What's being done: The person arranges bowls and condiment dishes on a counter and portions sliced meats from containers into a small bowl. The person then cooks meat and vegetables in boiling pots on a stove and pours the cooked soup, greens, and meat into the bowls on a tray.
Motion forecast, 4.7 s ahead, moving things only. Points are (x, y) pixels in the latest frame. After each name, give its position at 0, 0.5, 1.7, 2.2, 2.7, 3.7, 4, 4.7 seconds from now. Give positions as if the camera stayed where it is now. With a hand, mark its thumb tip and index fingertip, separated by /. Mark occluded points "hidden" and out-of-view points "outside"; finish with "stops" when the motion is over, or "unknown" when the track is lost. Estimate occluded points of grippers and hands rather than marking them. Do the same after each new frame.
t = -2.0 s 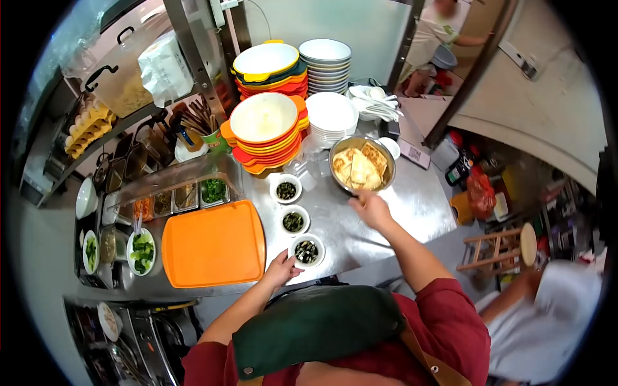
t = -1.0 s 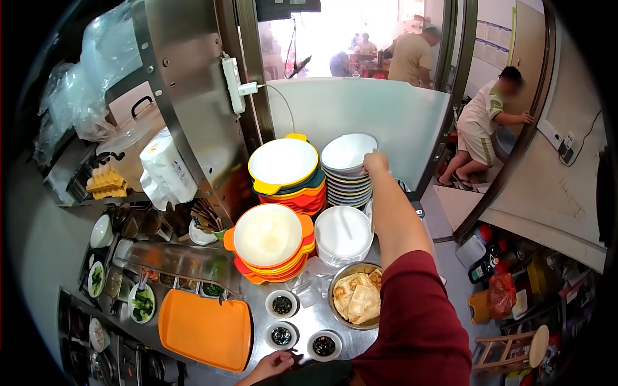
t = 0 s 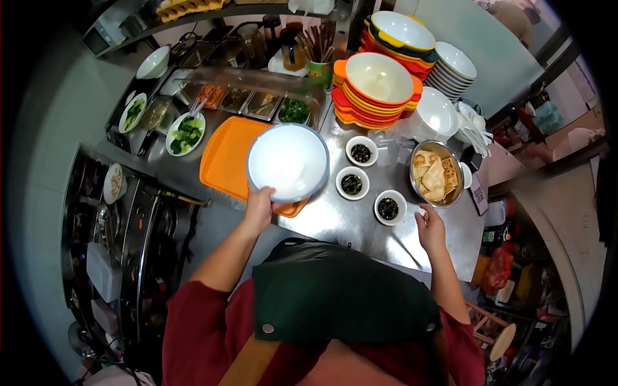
large white bowl with blue rim: (288, 163) (278, 152) (278, 152) (273, 148) (250, 147) (249, 146) (249, 147) (285, 152)
large white bowl with blue rim: (456, 61) (456, 61) (456, 61) (456, 61) (456, 61) (456, 61) (454, 61) (494, 51)
small white dish of dark dipping sauce: (389, 207) (389, 208) (282, 204) (275, 198) stops
pair of long wooden chopsticks: (452, 207) (398, 257) (333, 234) hidden hidden (453, 115) (460, 110) hidden
left hand: (275, 190)/(265, 169) (255, 185)/(270, 189) (268, 212)/(268, 199) (263, 205)/(263, 195) (265, 207)/(262, 196) (264, 207)/(259, 203) (241, 174)/(232, 175) (267, 174)/(256, 170)
right hand: (418, 215)/(422, 208) (395, 218)/(393, 218) (295, 204)/(299, 205) (300, 164)/(301, 158) (275, 151)/(282, 144) (473, 76)/(467, 76) (469, 70)/(467, 73) (512, 69)/(517, 71)

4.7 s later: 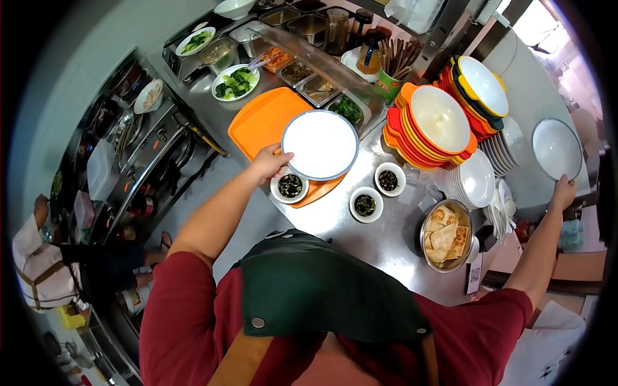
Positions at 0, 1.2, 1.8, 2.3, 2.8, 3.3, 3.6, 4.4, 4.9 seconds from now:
large white bowl with blue rim: (320, 145) (297, 124) (292, 117) stops
large white bowl with blue rim: (557, 150) (206, 131) (358, 254) (393, 261) stops
small white dish of dark dipping sauce: (290, 185) (290, 185) (290, 185) (295, 181) (321, 163) (301, 166) stops
pair of long wooden chopsticks: hidden hidden (350, 321) (372, 320) (414, 333) (138, 142) (74, 139) (70, 126) (69, 121)
left hand: (292, 157)/(285, 148) (181, 152)/(187, 141) (302, 226)/(304, 233) (280, 181)/(284, 181) (294, 167)/(297, 174) (124, 224)/(129, 224) (93, 220)/(96, 222) (103, 217)/(103, 218) (114, 220)/(115, 220)
right hand: (565, 175)/(568, 179) (316, 145)/(327, 146) (378, 288)/(370, 291) (399, 287)/(391, 289) (440, 297)/(447, 280) (141, 150)/(147, 149) (71, 131)/(74, 129) (70, 141)/(72, 141) (69, 112)/(70, 114)

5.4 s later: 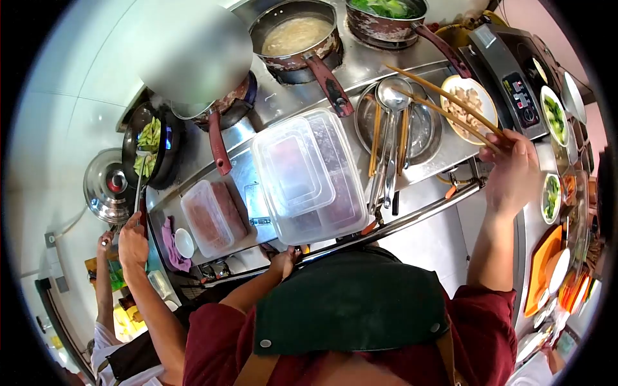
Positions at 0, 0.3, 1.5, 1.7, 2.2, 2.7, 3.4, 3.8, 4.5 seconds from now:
pair of long wooden chopsticks: (451, 108) (463, 135) (487, 179) (505, 229) (531, 342) (556, 324) (573, 307) (571, 289) (575, 278)
worn red saucepan with red handle: (205, 87) (205, 87) (205, 87) (213, 87) (188, 37) (577, 124) (582, 255) (581, 262) (582, 253)
left hand: (295, 251)/(293, 251) (299, 253)/(293, 249) (250, 225)/(254, 231) (201, 136)/(218, 129) (204, 127)/(200, 149) (532, 334)/(535, 341) (547, 335)/(546, 332) (550, 331)/(550, 327) (548, 328)/(548, 324)
right hand: (524, 146)/(508, 131) (528, 178)/(514, 164) (543, 236)/(535, 217) (536, 267)/(531, 251) (526, 364)/(529, 351) unknown

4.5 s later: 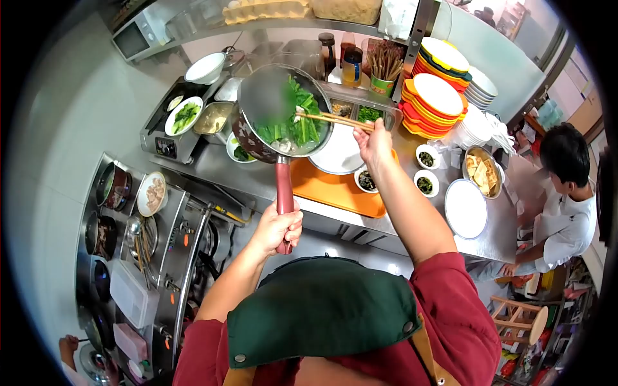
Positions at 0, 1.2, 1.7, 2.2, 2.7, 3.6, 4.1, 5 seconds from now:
pair of long wooden chopsticks: (338, 120) (300, 132) (338, 116) hidden hidden (378, 131) (370, 141) (444, 138)
worn red saucepan with red handle: (284, 113) (290, 120) (294, 114) (304, 106) (315, 101) (317, 110) (289, 94) (307, 108)
left hand: (302, 214)/(298, 210) (324, 214)/(317, 208) (325, 215)/(318, 208) (328, 212)/(321, 206) (335, 206)/(330, 201) (325, 217)/(319, 208) (316, 204)/(309, 196) (305, 216)/(297, 205)
right hand: (382, 119)/(368, 123) (286, 111)/(288, 113) (331, 95)/(333, 103) (330, 100)/(330, 103) (355, 95)/(348, 98) (384, 110)/(380, 114) (385, 129)/(380, 134) (443, 116)/(437, 129)

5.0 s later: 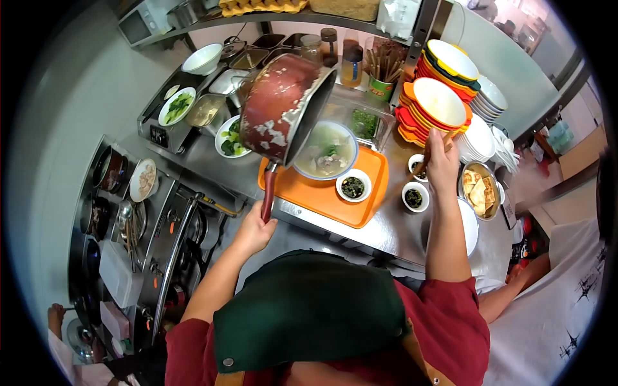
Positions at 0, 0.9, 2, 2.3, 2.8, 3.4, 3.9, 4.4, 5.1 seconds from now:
large white bowl with blue rim: (324, 151) (324, 151) (324, 151) (324, 151) (324, 151) (342, 159) (362, 164) stops
small white dish of dark dipping sauce: (353, 186) (353, 186) (353, 186) (353, 186) (353, 185) (357, 202) (355, 215) stops
pair of long wooden chopsticks: (432, 154) hidden (329, 144) (346, 142) (376, 197) (371, 247) (382, 235) (426, 206) (477, 165)
worn red saucepan with red handle: (287, 108) (57, 256) (82, 240) (82, 240) hidden hidden hidden hidden hidden
left hand: (275, 221)/(269, 209) (74, 252)/(76, 251) (90, 260)/(85, 260) (154, 186)/(154, 183) (294, 156)/(297, 142) (311, 160)/(317, 146) (339, 165)/(343, 153) (166, 166)/(168, 170) (211, 221)/(210, 223)
right hand: (433, 129)/(426, 143) (311, 167)/(306, 164) (353, 144)/(347, 145) (374, 140)/(367, 142) (371, 195)/(376, 195) (371, 214)/(372, 212) (373, 228)/(377, 227) (322, 175)/(320, 182) (482, 120)/(482, 125)

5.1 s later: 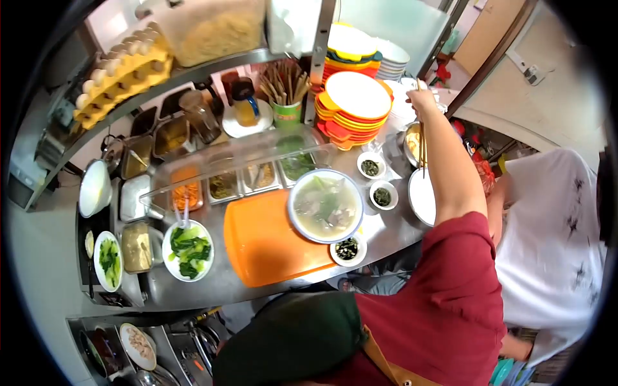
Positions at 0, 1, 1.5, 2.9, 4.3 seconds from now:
large white bowl with yellow rim: (391, 51) (388, 50) (413, 23) (250, 224) (250, 224)
small white dish of dark dipping sauce: (382, 196) (382, 196) (382, 196) (382, 196) (331, 262)
pair of long wooden chopsticks: (421, 135) (395, 99) hidden (382, 259) (361, 306)
left hand: (227, 339)/(228, 340) (239, 317)/(244, 319) (246, 320)/(251, 322) (232, 373)/(231, 370) (254, 348)/(251, 343)
right hand: (407, 91)/(408, 95) (391, 59)/(392, 62) (433, 33)/(437, 32) (389, 221)/(387, 223) (349, 268)/(346, 269)

